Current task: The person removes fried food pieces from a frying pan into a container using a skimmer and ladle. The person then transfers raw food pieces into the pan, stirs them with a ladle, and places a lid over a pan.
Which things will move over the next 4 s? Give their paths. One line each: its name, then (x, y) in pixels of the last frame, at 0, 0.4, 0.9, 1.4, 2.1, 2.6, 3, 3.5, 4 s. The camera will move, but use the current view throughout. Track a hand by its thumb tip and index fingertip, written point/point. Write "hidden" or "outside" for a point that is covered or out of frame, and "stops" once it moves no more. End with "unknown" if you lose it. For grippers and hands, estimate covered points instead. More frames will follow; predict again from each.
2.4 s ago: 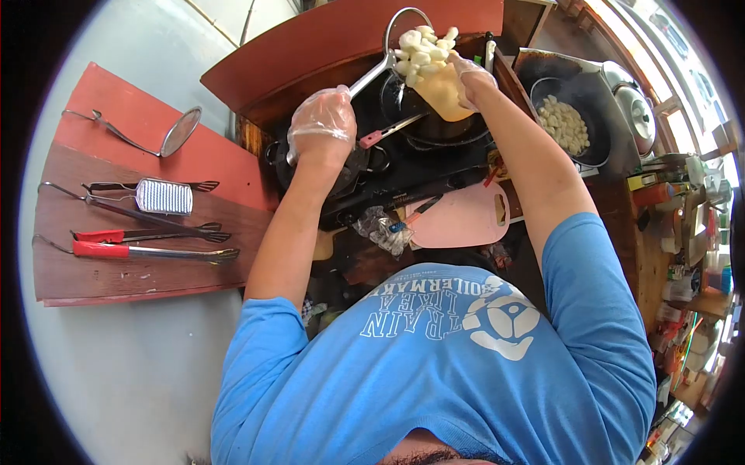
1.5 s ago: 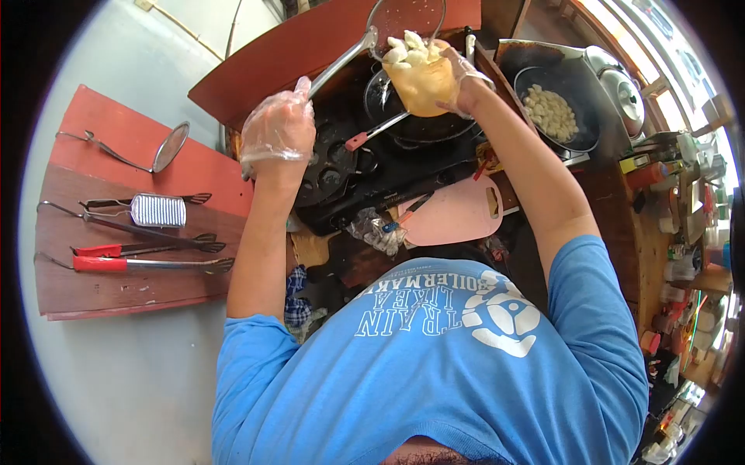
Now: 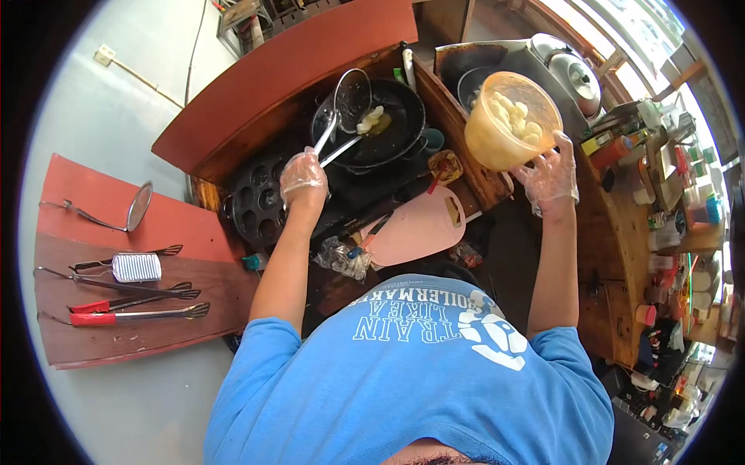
metal mesh skimmer: (340, 115) (363, 132) (369, 134) (369, 134) (355, 135) (340, 69) (313, 76) (350, 129) (367, 135)
orange plastic container: (511, 121) (579, 167) (595, 207) (592, 203) (479, 159) (410, 99) (407, 97) (587, 152) (646, 243)
large scoop of fried food pieces: (514, 119) (581, 168) (598, 210) (596, 207) (482, 161) (410, 92) (408, 91) (591, 153) hidden
small scoop of fried food pieces: (370, 120) (370, 120) (370, 120) (370, 120) (388, 112) (383, 60) hidden hidden hidden
left hand: (311, 152)/(309, 160) (360, 189)/(354, 177) (412, 198)/(401, 182) (407, 198)/(398, 180) (348, 193)/(341, 185) (290, 152)/(282, 129) (287, 155)/(276, 140) (334, 178)/(332, 163) (386, 185)/(380, 174)
right hand: (559, 128)/(531, 129) (617, 183)/(594, 172) (622, 217)/(606, 212) (618, 215)/(604, 208) (523, 157)/(503, 156) (433, 78)/(431, 85) (435, 82)/(429, 89) (624, 182)/(603, 159) (647, 233)/(653, 226)

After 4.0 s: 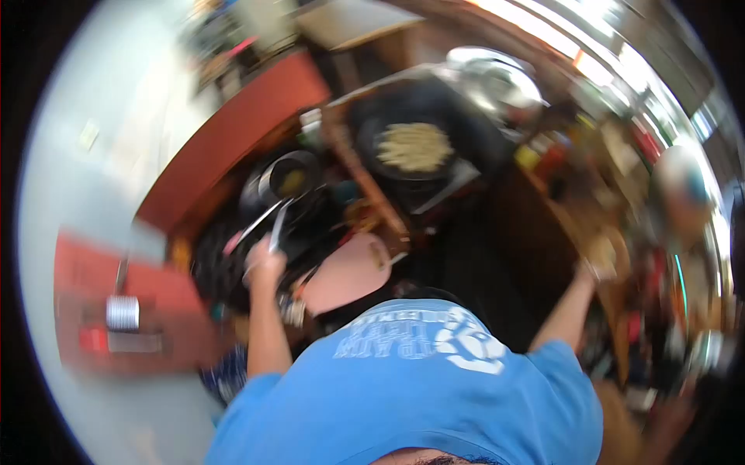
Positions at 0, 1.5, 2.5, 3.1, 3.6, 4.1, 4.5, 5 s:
red-handled metal tongs: (116, 341) (122, 354) (275, 133) hidden hidden (272, 120) (244, 139) (250, 118)
few pale fried food pieces: hidden hidden hidden hidden hidden hidden (285, 150) (292, 179)
left hand: (273, 249)/(272, 240) (92, 350)/(91, 349) (252, 125)/(257, 124) (273, 131)/(278, 127) (274, 126)/(280, 124) (247, 105)/(251, 104) (219, 121)/(218, 122) (231, 107)/(232, 106)
right hand: (603, 240)/(611, 230) (467, 264)/(467, 267) (467, 348)/(470, 349) (457, 370)/(459, 371) (453, 373)/(455, 370) (457, 358)/(460, 358) (465, 343)/(466, 342) (464, 351)/(464, 351)

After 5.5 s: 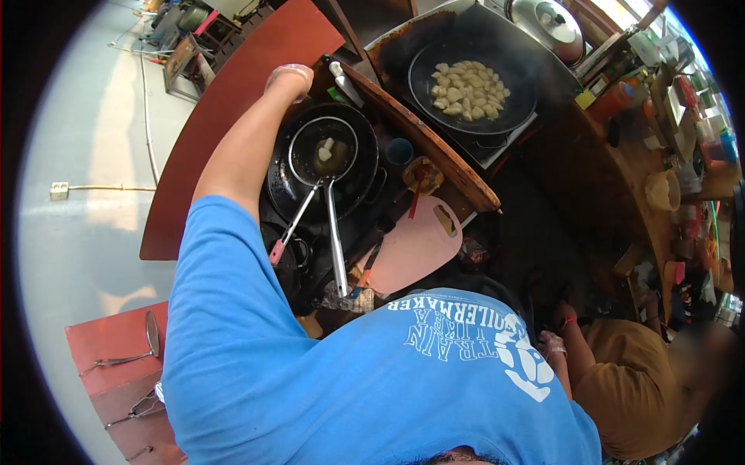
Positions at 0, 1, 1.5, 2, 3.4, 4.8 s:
red-handled metal tongs: hidden hidden hidden hidden (201, 221) (195, 418)
left hand: (291, 91)/(296, 87) (291, 93)/(295, 88) (288, 90)/(290, 86) (290, 96)/(295, 91) (172, 330)/(152, 312) (189, 432)/(172, 420)
right hand: (551, 305)/(551, 306) (537, 340)/(537, 340) (532, 340)/(532, 340) (529, 343)/(529, 343) (536, 264)/(537, 265) (530, 248)/(526, 244)

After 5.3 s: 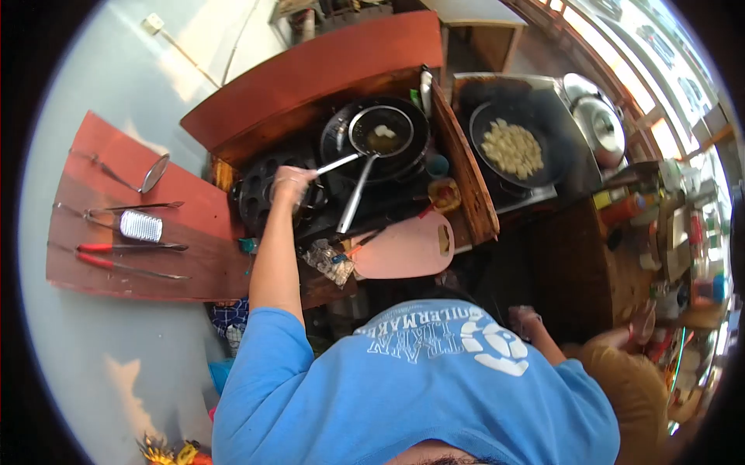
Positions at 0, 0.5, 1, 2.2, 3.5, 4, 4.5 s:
metal ladle with pink handle: (338, 163) (312, 141) (323, 135) (351, 159) (360, 175) (362, 138) (559, 177)
few pale fried food pieces: (384, 131) (384, 131) (384, 131) (402, 144) (412, 155) (421, 116) (581, 177)
left hand: (315, 171)/(308, 175) (290, 140)/(284, 142) (302, 157)/(298, 156) (326, 184)/(322, 179) (319, 199)/(319, 197) (310, 162)/(312, 158) (525, 160)/(523, 158)
right hand: (509, 306)/(510, 310) (478, 298)/(478, 300) (400, 263)/(402, 260) (485, 303)/(485, 303) (483, 327)/(482, 331) (490, 337)/(488, 338) (619, 358)/(625, 350)

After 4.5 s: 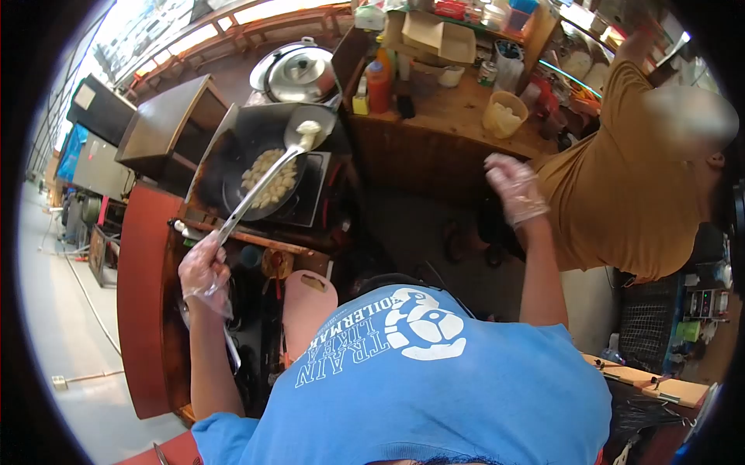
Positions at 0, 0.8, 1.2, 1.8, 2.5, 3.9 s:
metal ladle with pink handle: (263, 183) (488, 93) (475, 99) (227, 208) (232, 222) (243, 186)
steel pan lid: (303, 76) (303, 76) (303, 76) (303, 76) (303, 76) (282, 64)
few pale fried food pieces: (307, 133) (499, 90) hidden hidden hidden hidden
left hand: (212, 235)/(217, 230) (475, 100)/(470, 103) (461, 112)/(462, 111) (227, 238)/(228, 239) (217, 233)/(213, 237) (248, 206)/(249, 207)
right hand: (493, 175)/(491, 163) (612, 165)/(628, 148) (562, 176)/(557, 173) (338, 194)/(336, 187) (300, 72)/(302, 73) (274, 50)/(280, 41)

